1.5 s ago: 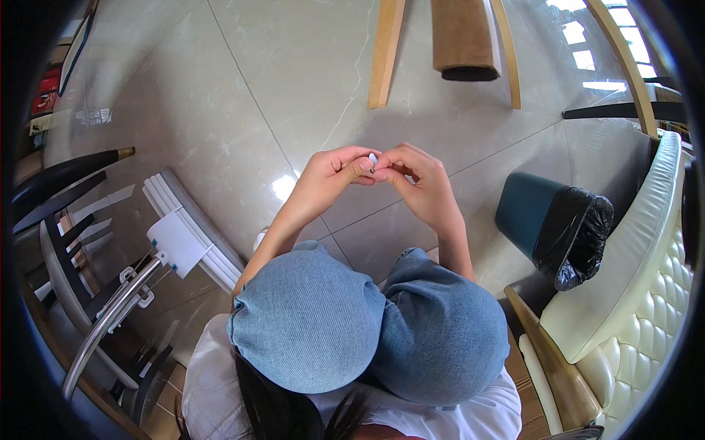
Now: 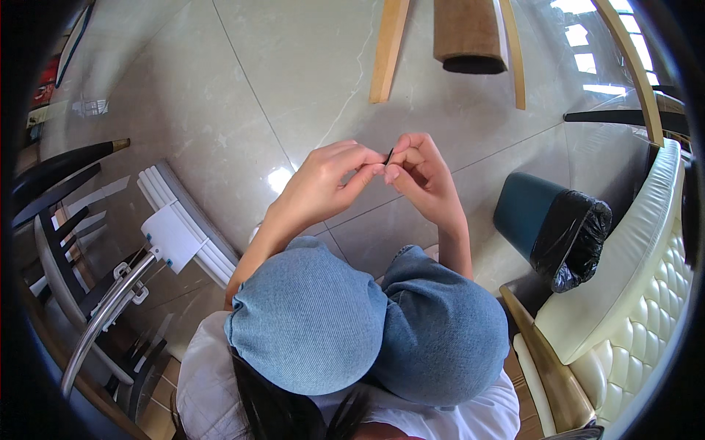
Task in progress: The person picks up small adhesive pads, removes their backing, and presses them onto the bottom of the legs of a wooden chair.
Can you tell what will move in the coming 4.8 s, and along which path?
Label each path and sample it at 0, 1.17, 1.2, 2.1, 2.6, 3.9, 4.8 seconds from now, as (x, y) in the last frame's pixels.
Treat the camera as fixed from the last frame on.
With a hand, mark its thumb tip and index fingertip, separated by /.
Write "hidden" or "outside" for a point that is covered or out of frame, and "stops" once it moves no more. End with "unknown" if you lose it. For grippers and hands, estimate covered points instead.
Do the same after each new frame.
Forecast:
round black adhesive pad: (388, 157) (390, 155) (390, 155) (394, 159) (392, 159) (387, 142) (383, 146)
white round backing paper: hidden hidden hidden hidden (388, 167) hidden (592, 238)
left hand: (374, 167)/(375, 165) (378, 170)/(374, 167) (378, 170)/(374, 167) (379, 178)/(379, 170) (383, 162)/(382, 161) (383, 148)/(386, 145) (371, 144)/(372, 150)
right hand: (389, 170)/(396, 152) (390, 168)/(396, 152) (391, 169)/(397, 153) (393, 172)/(400, 157) (392, 168)/(400, 157) (395, 154)/(393, 137) (597, 245)/(596, 239)

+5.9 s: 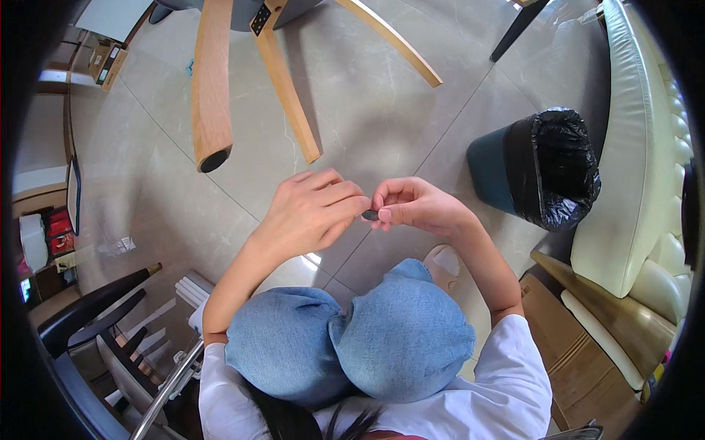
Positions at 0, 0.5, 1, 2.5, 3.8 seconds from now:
gray chair with wooden legs: (262, 20) (262, 20) (262, 20) hidden outside
round black adhesive pad: (371, 214) (536, 67) (578, 22) (580, 11) hidden
left hand: (352, 213)/(360, 206) (301, 212)/(302, 181) (192, 206)/(180, 180) unknown
right hand: (381, 214)/(377, 211) (480, 73)/(492, 58) (517, 12)/(528, 9) (519, 2)/(525, 1) unknown

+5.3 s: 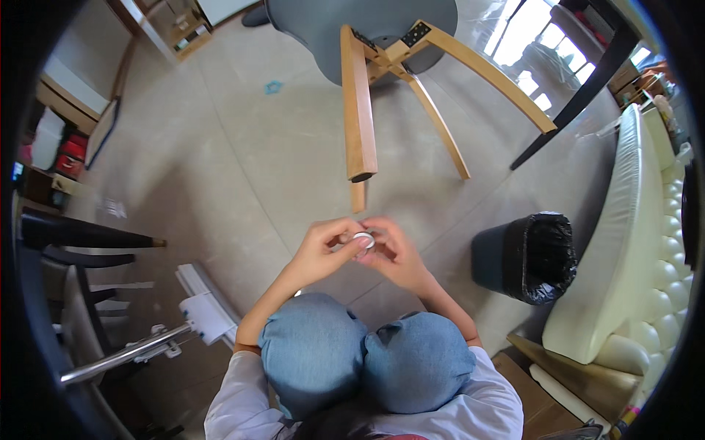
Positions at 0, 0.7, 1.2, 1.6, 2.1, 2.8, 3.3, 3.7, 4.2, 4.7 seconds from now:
round black adhesive pad: (362, 240) (355, 236) (360, 238) (359, 241) (363, 237) (364, 238) (363, 237) (363, 239) (372, 267) (367, 280)
white round backing paper: (362, 238) (356, 236) hidden hidden hidden hidden hidden (447, 239) hidden hidden
left hand: (363, 243)/(362, 243) (352, 236)/(352, 236) (359, 246)/(360, 243) (355, 244)/(360, 239) (356, 241)/(360, 238) (356, 240)/(360, 237) (356, 239)/(359, 236) (352, 239)/(355, 238) (364, 263)/(366, 263) (361, 276)/(363, 274)
right hand: (361, 256)/(362, 230) (368, 234)/(362, 234) (361, 238)/(364, 236) (361, 241)/(362, 237) (365, 243)/(368, 237) (367, 244)/(369, 235) (365, 240)/(370, 233) (448, 245)/(453, 236) (526, 256)/(528, 243) (374, 275)/(370, 280)

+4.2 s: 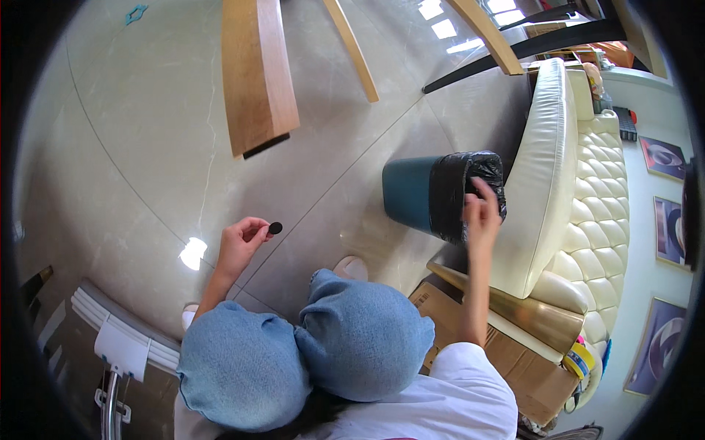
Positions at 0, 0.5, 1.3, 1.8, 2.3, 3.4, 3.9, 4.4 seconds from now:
gray chair with wooden legs: (253, 27) (253, 27) (230, 74) (238, 8) outside (270, 26) stops
round black adhesive pad: (275, 228) (274, 247) (264, 190) (241, 165) (279, 145) (276, 125) (279, 123) (279, 117)
left hand: (264, 225)/(267, 224) (267, 245)/(268, 241) (234, 137)/(222, 137) (236, 132)/(227, 137) (286, 97)/(280, 111) (295, 93)/(288, 109) stops
right hand: (464, 198)/(467, 184) (281, 238)/(276, 244) (260, 198)/(262, 189) (247, 169)/(255, 161) (291, 153)/(309, 142) (286, 132)/(305, 128) stops

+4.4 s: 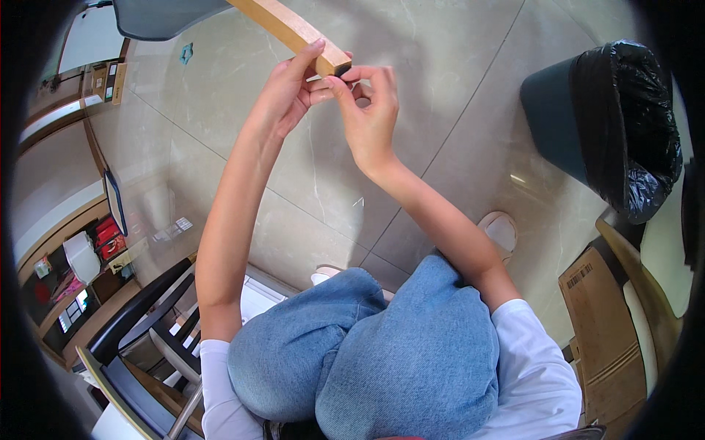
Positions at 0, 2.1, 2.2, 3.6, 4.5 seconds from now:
gray chair with wooden legs: (251, 7) (237, 71) stops
round black adhesive pad: (343, 69) (284, 163) stops
white round backing paper: hidden (339, 153) (337, 153) (353, 156) (353, 151)
left hand: (316, 41)/(336, 54) (330, 158)/(343, 153) (326, 158)/(339, 153) (345, 165)/(350, 161) (346, 163)/(347, 158)
right hand: (333, 81)/(354, 70) (344, 157)/(347, 148) (341, 159)/(344, 150) (357, 161)/(358, 153) (360, 156)/(358, 146)

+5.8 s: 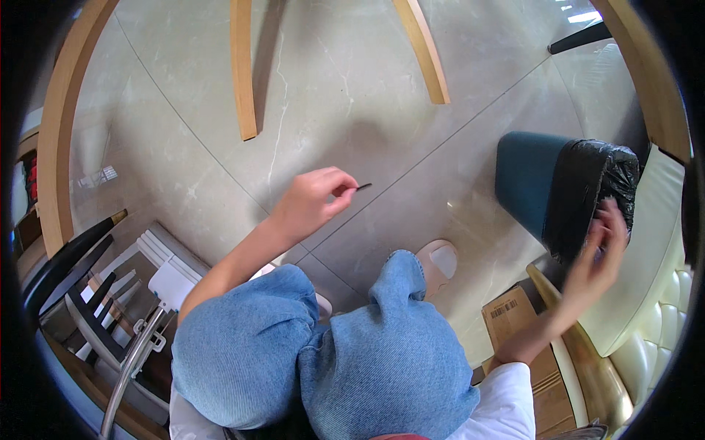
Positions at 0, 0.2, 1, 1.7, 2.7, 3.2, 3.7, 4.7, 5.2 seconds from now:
gray chair with wooden legs: (240, 24) (240, 24) outside outside outside outside outside hidden hidden
round black adhesive pad: (363, 187) (391, 206) (420, 186) (464, 128) (426, 96) (435, 92) (430, 93) (433, 107) (433, 107)
left hand: (349, 193)/(351, 187) (376, 213)/(380, 206) (434, 72)/(411, 66) (401, 35)/(398, 37) (401, 38)/(400, 46) (403, 38)/(401, 44) (402, 41)/(399, 45) (178, 248)/(176, 174) (121, 18)/(126, 28)
right hand: (601, 222)/(609, 202) (410, 210)/(418, 189) (417, 194)/(417, 178) (430, 128)/(457, 117) (428, 94)/(408, 91) (434, 89)/(410, 89) (430, 86)/(406, 87) (508, 111)/(499, 90) outside

